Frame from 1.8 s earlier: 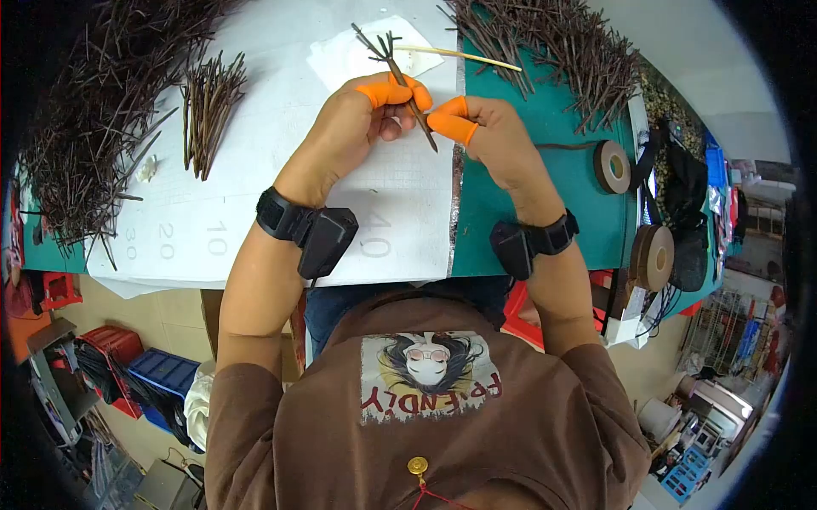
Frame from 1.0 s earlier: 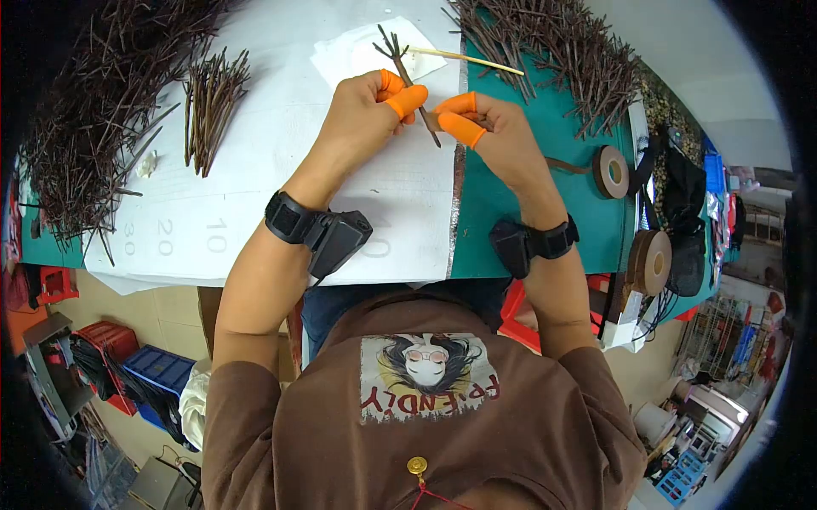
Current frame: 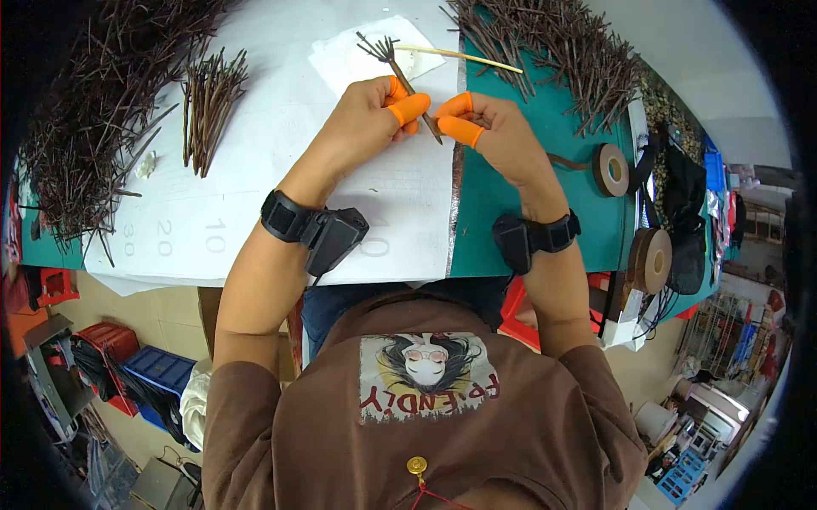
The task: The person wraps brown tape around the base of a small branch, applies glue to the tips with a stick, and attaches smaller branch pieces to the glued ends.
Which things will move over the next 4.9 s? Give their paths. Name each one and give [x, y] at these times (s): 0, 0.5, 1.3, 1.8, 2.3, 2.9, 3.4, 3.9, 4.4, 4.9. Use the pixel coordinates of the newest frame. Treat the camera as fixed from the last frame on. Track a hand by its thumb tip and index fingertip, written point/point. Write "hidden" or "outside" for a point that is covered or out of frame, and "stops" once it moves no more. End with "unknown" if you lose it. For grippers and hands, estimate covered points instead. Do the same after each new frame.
brown forked branch with taped stem: [407, 87] [409, 77] [409, 67] [397, 72] [409, 62] [449, 60] [362, 35] [385, 47] [390, 58] [328, 34]
thin bamboo glue stick: [461, 55] [461, 55] [461, 55] [461, 55] [461, 55] [461, 55] [461, 55] [461, 55] [461, 55] [435, 50]
brown tape strip: [439, 124] [439, 121] [438, 118] [434, 112] [435, 108] [453, 110] [499, 108] [453, 165] stops
left hand: [425, 101]/[416, 112] [426, 105]/[423, 110] [428, 93]/[434, 89] [419, 96]/[420, 78] [418, 98]/[413, 95] [452, 112]/[445, 106] [385, 54]/[400, 55] [419, 80]/[431, 82] [423, 90]/[428, 100] [368, 42]/[385, 41]
right hand: [445, 125]/[438, 119] [444, 120]/[440, 120] [441, 109]/[437, 115] [437, 116]/[437, 115] [450, 111]/[444, 107] [465, 111]/[459, 111] [471, 96]/[463, 85] [443, 98]/[450, 83] [442, 106]/[447, 101] [458, 61]/[460, 49]

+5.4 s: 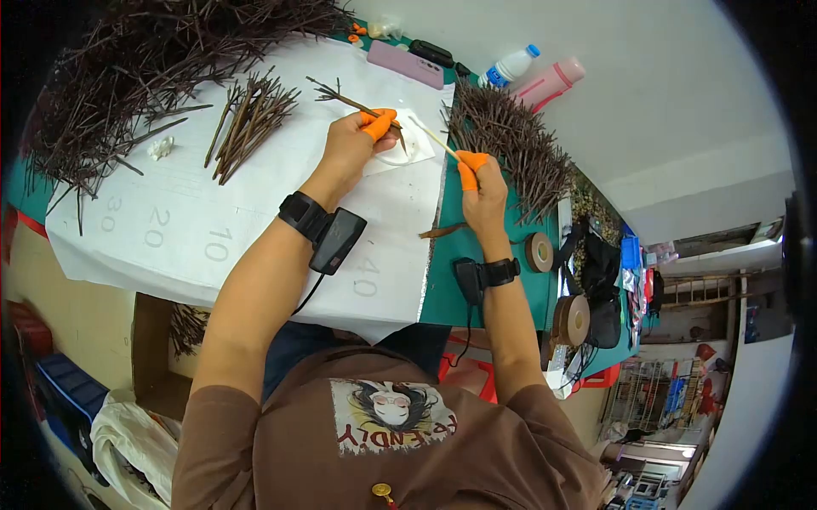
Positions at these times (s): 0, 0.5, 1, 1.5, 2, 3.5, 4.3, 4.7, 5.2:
brown forked branch with taped stem: [359, 107] [360, 105] [359, 106] [366, 110] [391, 139] [402, 151] [407, 153] [415, 159] [414, 158]
thin bamboo glue stick: [442, 144] [438, 165] [438, 161] [436, 171] hidden hidden hidden hidden hidden
left hand: [380, 121]/[391, 116] [384, 120]/[394, 117] [381, 118]/[394, 116] [386, 123]/[399, 121] [411, 148]/[423, 151] [427, 173]/[435, 173] [431, 174]/[428, 178] [435, 179]/[436, 180] [436, 179]/[438, 182]
right hand: [464, 168]/[465, 157] [463, 180]/[460, 170] [464, 181]/[463, 169] [445, 175]/[448, 162] [437, 183]/[448, 169] [437, 182]/[442, 177] [446, 185]/[442, 179] [458, 180]/[442, 192] [453, 187]/[440, 194]

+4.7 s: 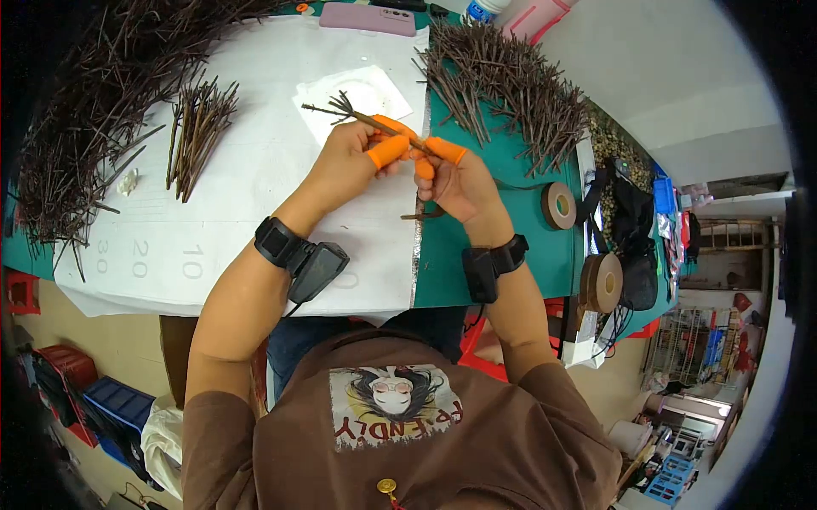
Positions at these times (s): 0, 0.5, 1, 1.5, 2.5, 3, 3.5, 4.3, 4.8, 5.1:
left hand: [401, 143]/[406, 142] [401, 143]/[408, 145] [393, 130]/[398, 137] [392, 133]/[399, 131] [398, 139]/[406, 133] [377, 117]/[383, 121] [389, 128]/[392, 132] [401, 133]/[398, 139] [381, 120]/[380, 126] [387, 122]/[384, 127]
right hand: [433, 138]/[415, 156] [425, 149]/[411, 159] [418, 153]/[422, 139] [422, 149]/[420, 145] [429, 145]/[414, 159] [445, 129]/[413, 144] [423, 146]/[420, 142] [424, 145]/[409, 152] [429, 137]/[409, 153] [435, 136]/[419, 140]

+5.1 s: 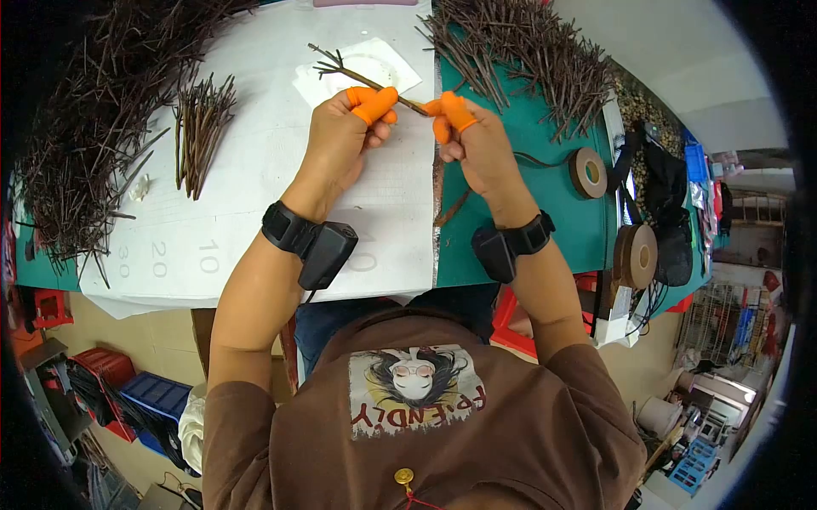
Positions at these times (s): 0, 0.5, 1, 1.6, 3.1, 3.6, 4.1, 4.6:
brown forked branch with taped stem: [373, 84] [374, 86] [190, 123] hidden hidden hidden hidden hidden
brown forked branch: hidden hidden hidden hidden hidden hidden [533, 92] [539, 121]
thin bamboo glue stick: [419, 105] [419, 105] [397, 103] [436, 106] stops
left hand: [389, 94]/[387, 100] [389, 96]/[390, 103] [223, 128]/[206, 146] [228, 98]/[218, 117] [414, 98]/[412, 99] [417, 107]/[420, 107] [530, 105]/[528, 109] [535, 129]/[541, 137]
right hand: [444, 104]/[427, 109] [449, 103]/[431, 102] [435, 112]/[439, 112] [500, 85]/[504, 79] [587, 101]/[598, 85] [578, 127]/[596, 112] [541, 137]/[572, 112] [600, 85]/[612, 76]

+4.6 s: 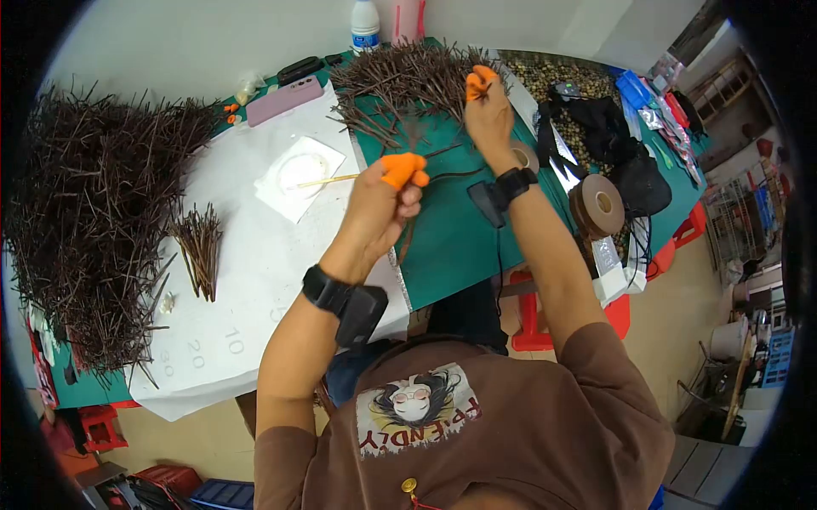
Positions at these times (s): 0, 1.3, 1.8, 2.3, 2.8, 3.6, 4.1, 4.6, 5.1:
brown forked branch: [411, 150] [251, 173] [286, 177] [292, 176] [288, 177] [257, 173] [281, 168] [346, 206] [373, 218]
thin bamboo glue stick: [345, 177] [340, 156] [341, 163] [346, 157] [348, 160] [337, 171] [348, 174] stops
brown tape strip: [406, 242] [406, 242] [406, 242] [406, 242] [406, 242] [415, 224] [421, 213] [359, 198] [369, 219]
left hand: [410, 158]/[420, 160] [251, 182]/[253, 176] [285, 181]/[292, 180] [292, 183]/[298, 181] [286, 182]/[290, 178] [259, 181]/[262, 173] [282, 179]/[285, 171] [351, 208]/[352, 198] [375, 229]/[378, 218]
right hand: [472, 85]/[480, 71] [357, 163]/[349, 151] [353, 168]/[345, 155] [358, 164]/[351, 153] [358, 168]/[351, 157] [348, 172]/[340, 161] [417, 223]/[401, 215] [380, 217]/[376, 208] [397, 234]/[392, 227]

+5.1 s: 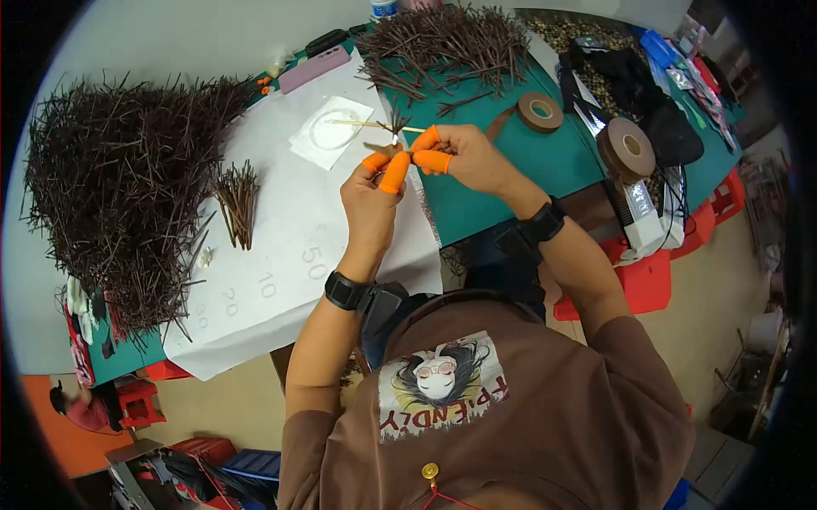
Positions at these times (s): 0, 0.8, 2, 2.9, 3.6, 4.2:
brown forked branch: [396, 148] [232, 159] [336, 111] [339, 123] [307, 121] [299, 119]
roll of brown tape: [540, 112] [528, 115] [509, 88] stops
brown tape strip: [393, 152] [373, 118] [343, 126] [366, 115] [356, 130] [357, 80]
left hand: [397, 157]/[401, 150] [239, 171]/[238, 151] [328, 119]/[345, 120] [338, 132]/[342, 124] [320, 124]/[315, 117] [299, 125]/[311, 114]
right hand: [419, 161]/[414, 156] [535, 128]/[533, 100] [353, 128]/[353, 128] [374, 112]/[370, 117] [370, 117]/[365, 123] [377, 92]/[369, 96]

